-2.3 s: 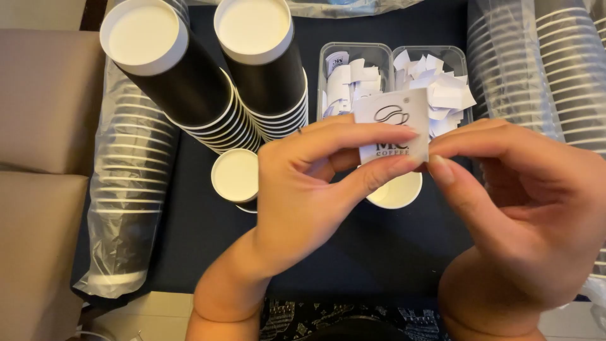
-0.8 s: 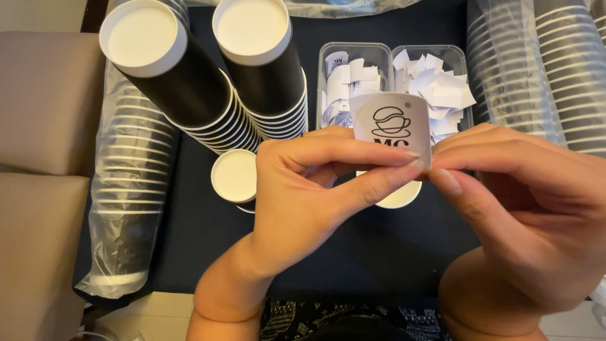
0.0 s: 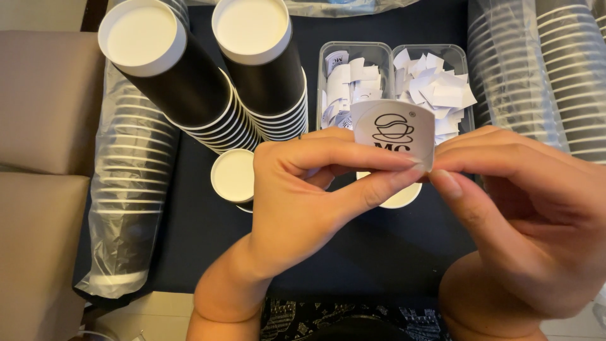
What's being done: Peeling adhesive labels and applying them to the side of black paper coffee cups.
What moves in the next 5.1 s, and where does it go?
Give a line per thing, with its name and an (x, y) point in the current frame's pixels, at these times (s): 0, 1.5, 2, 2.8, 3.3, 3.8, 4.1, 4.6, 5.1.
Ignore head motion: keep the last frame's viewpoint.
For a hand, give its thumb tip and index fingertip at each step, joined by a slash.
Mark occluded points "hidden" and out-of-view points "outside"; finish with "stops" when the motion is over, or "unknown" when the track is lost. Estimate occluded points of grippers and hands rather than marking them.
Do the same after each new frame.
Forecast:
white MC Coffee label: (394, 134) (420, 118) (446, 121) (413, 132) (215, 148) (374, 82) outside outside outside
black paper coffee cup: (237, 180) (237, 180) (237, 180) (237, 180) (253, 190) (293, 202) (413, 155) (408, 107) (393, 77)
left hand: (411, 178)/(406, 159) (365, 133)/(379, 124) (417, 167)/(417, 150) (268, 190)/(178, 132) (278, 191)/(249, 168) (296, 201)/(235, 150) (343, 235)/(268, 193) (398, 167)/(341, 51) (374, 117)/(351, 49)
right hand: (440, 173)/(436, 168) (478, 96)/(486, 113) (502, 122)/(488, 137) (452, 128)/(454, 129) (243, 201)/(245, 154) (307, 212)/(416, 99) (497, 161)/(576, 24) (540, 157)/(595, 45) (414, 147)/(602, 41)

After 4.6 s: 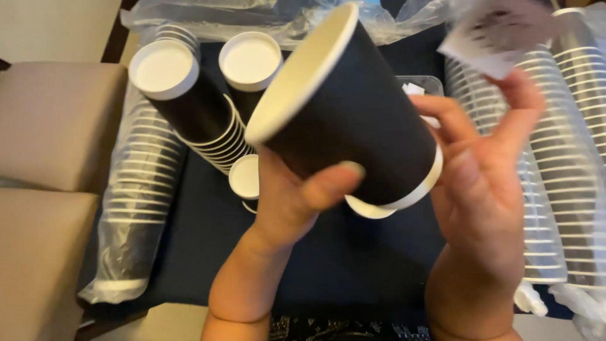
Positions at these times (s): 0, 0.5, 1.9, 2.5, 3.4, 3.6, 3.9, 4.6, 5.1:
white MC Coffee label: (497, 33) (495, 44) (414, 194) (412, 192) (411, 179) (412, 181) (399, 177) (395, 172) (383, 155)
black paper coffee cup: (348, 118) (348, 101) (396, 154) (399, 157) (404, 159) (404, 161) (398, 161) (388, 150) (370, 138)
left hand: (352, 166)/(312, 80) (332, 128)/(322, 79) (382, 168)/(373, 93) (391, 158)/(386, 98) (360, 127)/(386, 97) (359, 129)/(384, 96) (347, 123)/(390, 101) (335, 127)/(355, 82) (322, 128)/(320, 76)
right hand: (455, 157)/(497, 76) (375, 155)/(506, 74) (446, 175)/(462, 181) (441, 177)/(461, 187) (501, 130)/(503, 151) (395, 253)/(481, 68) (416, 185)/(486, 64) (387, 201)/(477, 69) (350, 179)/(461, 76)

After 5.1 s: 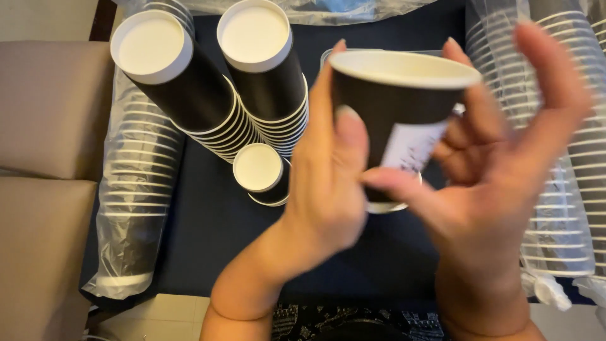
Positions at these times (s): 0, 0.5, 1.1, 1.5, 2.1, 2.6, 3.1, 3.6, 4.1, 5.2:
white MC Coffee label: (413, 149) (417, 153) (375, 141) (443, 186) (421, 187) (409, 188) hidden hidden hidden hidden
black paper coffee cup: (396, 128) (399, 128) (373, 127) (440, 125) (438, 176) (405, 188) stops
white MC Coffee label: hidden hidden hidden hidden hidden hidden hidden hidden (405, 114) (411, 148)
left hand: (344, 119)/(336, 51) (344, 130)/(329, 52) (310, 110)/(338, 54) (446, 205)/(367, 53) (418, 229)/(440, 125) (373, 124)/(363, 101) (344, 128)/(353, 121) (340, 113)/(351, 93) (415, 141)/(418, 111) (436, 189)/(419, 147)
right hand: (373, 178)/(524, 48) (405, 175)/(537, 55) (412, 154)/(516, 64) outside/(552, 65) (478, 69)/(483, 63) (437, 125)/(452, 82) (411, 155)/(432, 94) (415, 153)/(435, 98) (434, 142)/(438, 130) (463, 185)/(447, 183)

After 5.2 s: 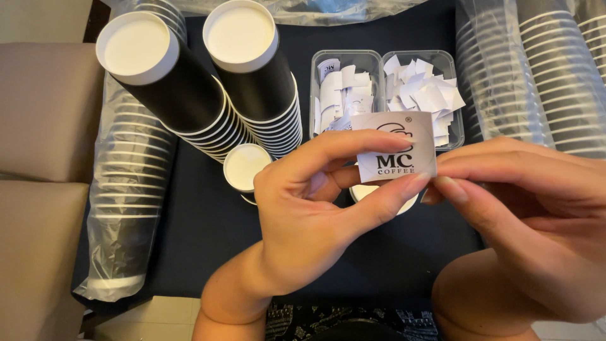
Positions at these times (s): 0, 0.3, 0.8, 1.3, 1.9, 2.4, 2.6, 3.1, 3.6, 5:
white MC Coffee label: (394, 147) (395, 147) (395, 148) (397, 149) (425, 136) (414, 143) (416, 148) (418, 144) (482, 145) (207, 206)
black paper coffee cup: (246, 170) (246, 170) (246, 170) (246, 170) (246, 170) (246, 170) (246, 170) (246, 170) (246, 170) (260, 231)
white label backing paper: hidden hidden hidden hidden hidden (492, 56) (448, 40) (429, 99) stops
left hand: (417, 187)/(400, 146) (416, 188)/(399, 146) (417, 191)/(400, 146) (416, 193)/(401, 147) (422, 164)/(417, 149) (347, 159)/(349, 146) (347, 164)/(346, 153) (366, 197)/(361, 170) (426, 258)/(412, 217) (277, 220)/(243, 185)
right hand: (446, 183)/(430, 181) (447, 184)/(433, 181) (446, 184)/(434, 181) (448, 184)/(436, 184) (440, 174)/(439, 167) (527, 75)/(523, 83) (475, 62)/(459, 74) (474, 124)/(456, 146) (497, 151)/(496, 147) (240, 257)/(244, 189)

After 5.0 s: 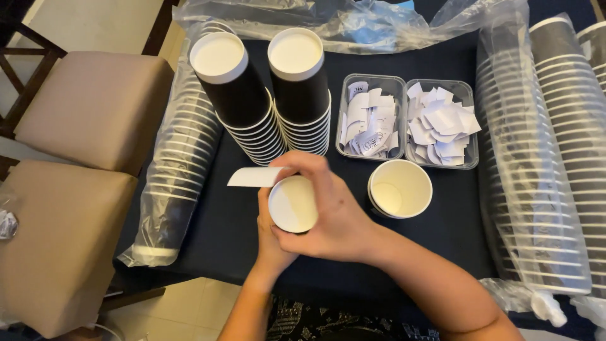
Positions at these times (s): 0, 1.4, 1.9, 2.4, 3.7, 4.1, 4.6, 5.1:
white MC Coffee label: (256, 177) (595, 123) (440, 168) (439, 158) (414, 131) (410, 144) (413, 151) (413, 149)
black paper coffee cup: (294, 204) (418, 102) (420, 125) (420, 126) (405, 114) (407, 127) (409, 131) (411, 131)
left hand: (302, 211)/(276, 177) (402, 106)/(375, 53) (411, 109)/(353, 44) (435, 132)/(353, 40) (374, 101)/(326, 42) (367, 98)/(348, 39) (365, 104)/(346, 40) (370, 103)/(349, 39)
right hand: (274, 225)/(287, 165) outside/(565, 124) (465, 151)/(466, 159) (449, 149)/(459, 160) (548, 153)/(502, 184) (454, 176)/(416, 170) (480, 173)/(447, 161) (471, 185)/(439, 176)

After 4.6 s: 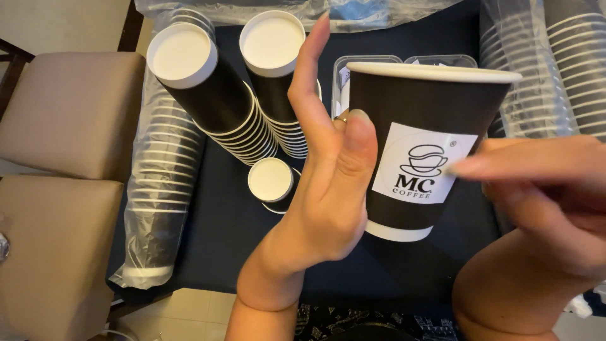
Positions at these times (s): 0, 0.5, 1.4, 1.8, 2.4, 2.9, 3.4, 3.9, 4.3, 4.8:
white MC Coffee label: (424, 164) (423, 162) (424, 163) (424, 157) (412, 165) (416, 158) (461, 167) (449, 142) (458, 172) (478, 189)
black paper coffee cup: (421, 149) (423, 148) (414, 134) (407, 134) (403, 146) (406, 140) (452, 136) (429, 118) (456, 133) (485, 130)
left hand: (360, 119)/(328, 24) (366, 116)/(331, 23) (361, 123)/(338, 59) (360, 122)/(333, 63) (329, 114)/(344, 68) (335, 110)/(346, 63) (414, 133)/(376, 66) (396, 119)/(353, 55) (424, 138)/(381, 66) (488, 215)/(406, 37)
right hand: (506, 181)/(465, 166) (497, 198)/(456, 187) (454, 195)/(433, 138) (440, 203)/(404, 165) (462, 211)/(431, 161) (466, 223)/(428, 175) (486, 148)/(533, 127) (426, 147)/(540, 109) (488, 162)/(566, 115) (501, 183)/(560, 48)

